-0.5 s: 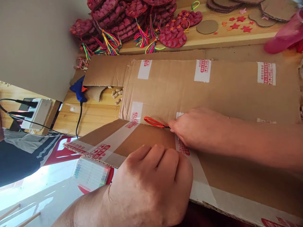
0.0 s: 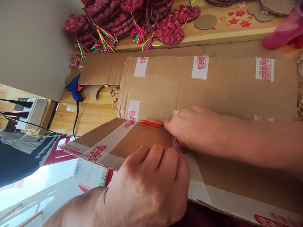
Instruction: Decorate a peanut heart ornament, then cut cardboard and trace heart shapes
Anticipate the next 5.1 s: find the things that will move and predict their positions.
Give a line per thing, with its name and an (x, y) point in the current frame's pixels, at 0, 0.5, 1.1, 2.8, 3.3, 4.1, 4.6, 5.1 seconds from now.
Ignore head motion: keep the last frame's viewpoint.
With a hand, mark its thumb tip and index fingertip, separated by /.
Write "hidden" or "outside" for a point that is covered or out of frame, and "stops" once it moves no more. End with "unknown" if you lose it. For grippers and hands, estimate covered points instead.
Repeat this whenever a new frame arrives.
red-handled scissors: (164, 126) (170, 126) (173, 123) (184, 129) (194, 132) (216, 137) (212, 128) (195, 126)
large taped cardboard sheet: (192, 131) (192, 131) (192, 129) (195, 130) (198, 131) (196, 133) (200, 133) (200, 134)
left hand: (173, 167)/(178, 162) (172, 165)/(177, 160) (172, 165)/(177, 160) (170, 165)/(173, 170) (171, 165)/(172, 170) (173, 165)/(176, 165) (164, 170)/(177, 158) (185, 184)/(192, 165)
right hand: (177, 138)/(177, 136) (186, 128)/(183, 136) (183, 127)/(188, 134) (200, 134)/(200, 139) (206, 136)/(210, 143) (227, 139)/(238, 150) (216, 134)/(234, 139) (202, 130)/(212, 135)

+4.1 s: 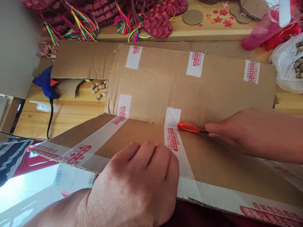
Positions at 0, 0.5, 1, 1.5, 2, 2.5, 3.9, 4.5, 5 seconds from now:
red-handled scissors: (203, 131) (199, 123) (184, 122) (155, 119) (156, 120) (189, 125) (173, 122) (178, 124) (182, 125)
large taped cardboard sheet: (186, 129) (189, 128) (189, 129) (180, 127) (181, 127) (177, 126) stops
left hand: (163, 163)/(166, 162) (155, 169)/(167, 154) (176, 181)/(182, 160) (172, 174)/(177, 158) (171, 170)/(175, 158) (165, 171)/(168, 153) (183, 175)/(187, 157) (180, 174)/(185, 155) (176, 176)/(186, 155)
right hand: (212, 132)/(221, 142) (202, 128)/(218, 132) (190, 125)/(199, 129) (161, 121)/(168, 125) (166, 123)/(168, 129) (195, 127)/(204, 133) (178, 124)/(184, 127) (184, 127)/(191, 131) (190, 130)/(197, 134)

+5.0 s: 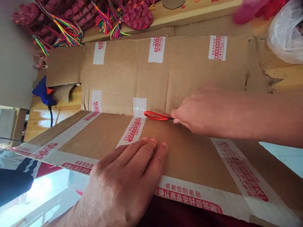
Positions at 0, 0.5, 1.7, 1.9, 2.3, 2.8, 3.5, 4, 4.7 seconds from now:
red-handled scissors: (170, 118) (178, 119) (210, 124) (210, 124) (196, 119) (190, 121) (213, 124) (204, 123) (200, 123)
large taped cardboard sheet: (153, 120) (154, 119) (161, 120) (165, 120) (172, 123) (173, 122) (179, 122) (184, 125) (183, 123)
left hand: (151, 168)/(166, 147) (152, 169)/(165, 147) (144, 166)/(166, 146) (163, 166)/(178, 144) (198, 175)/(198, 154) (197, 173)/(198, 152) (199, 179)/(203, 150) (236, 187)/(223, 157) (234, 184)/(223, 156)
right hand: (179, 122)/(186, 125) (184, 124)/(197, 125) (216, 127)/(233, 133) (216, 127)/(229, 133) (203, 123)/(212, 126) (197, 125)/(207, 129) (222, 128)/(232, 131) (211, 126)/(221, 130) (206, 127)/(217, 132)

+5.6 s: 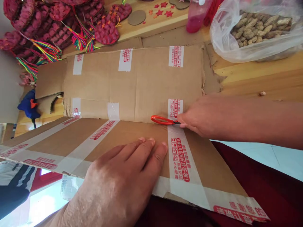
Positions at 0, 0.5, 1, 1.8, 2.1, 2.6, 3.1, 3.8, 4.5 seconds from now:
red-handled scissors: hidden hidden (180, 120) (174, 123) (176, 123) (187, 125) (188, 125) (203, 127) (216, 127)
left hand: (152, 166)/(163, 146) (152, 166)/(163, 148) (151, 166)/(164, 148) (149, 166)/(164, 146) (143, 166)/(163, 148) (141, 167)/(164, 148) (139, 169)/(163, 147) stops

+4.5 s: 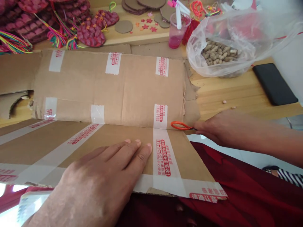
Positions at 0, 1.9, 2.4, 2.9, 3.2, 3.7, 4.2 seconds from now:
red-handled scissors: (193, 129) (199, 109) (199, 109) (199, 109) (199, 109) hidden hidden
large taped cardboard sheet: (110, 125) hidden hidden hidden (77, 114) (99, 132) (99, 132)
right hand: (200, 132)/(204, 134) (170, 106)/(144, 84) unknown

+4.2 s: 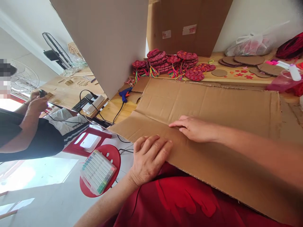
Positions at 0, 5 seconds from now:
large taped cardboard sheet: (201, 132) (181, 121)
left hand: (165, 150)/(172, 145) (161, 131)/(162, 134)
right hand: (179, 127)/(168, 126) (202, 98)/(199, 111)

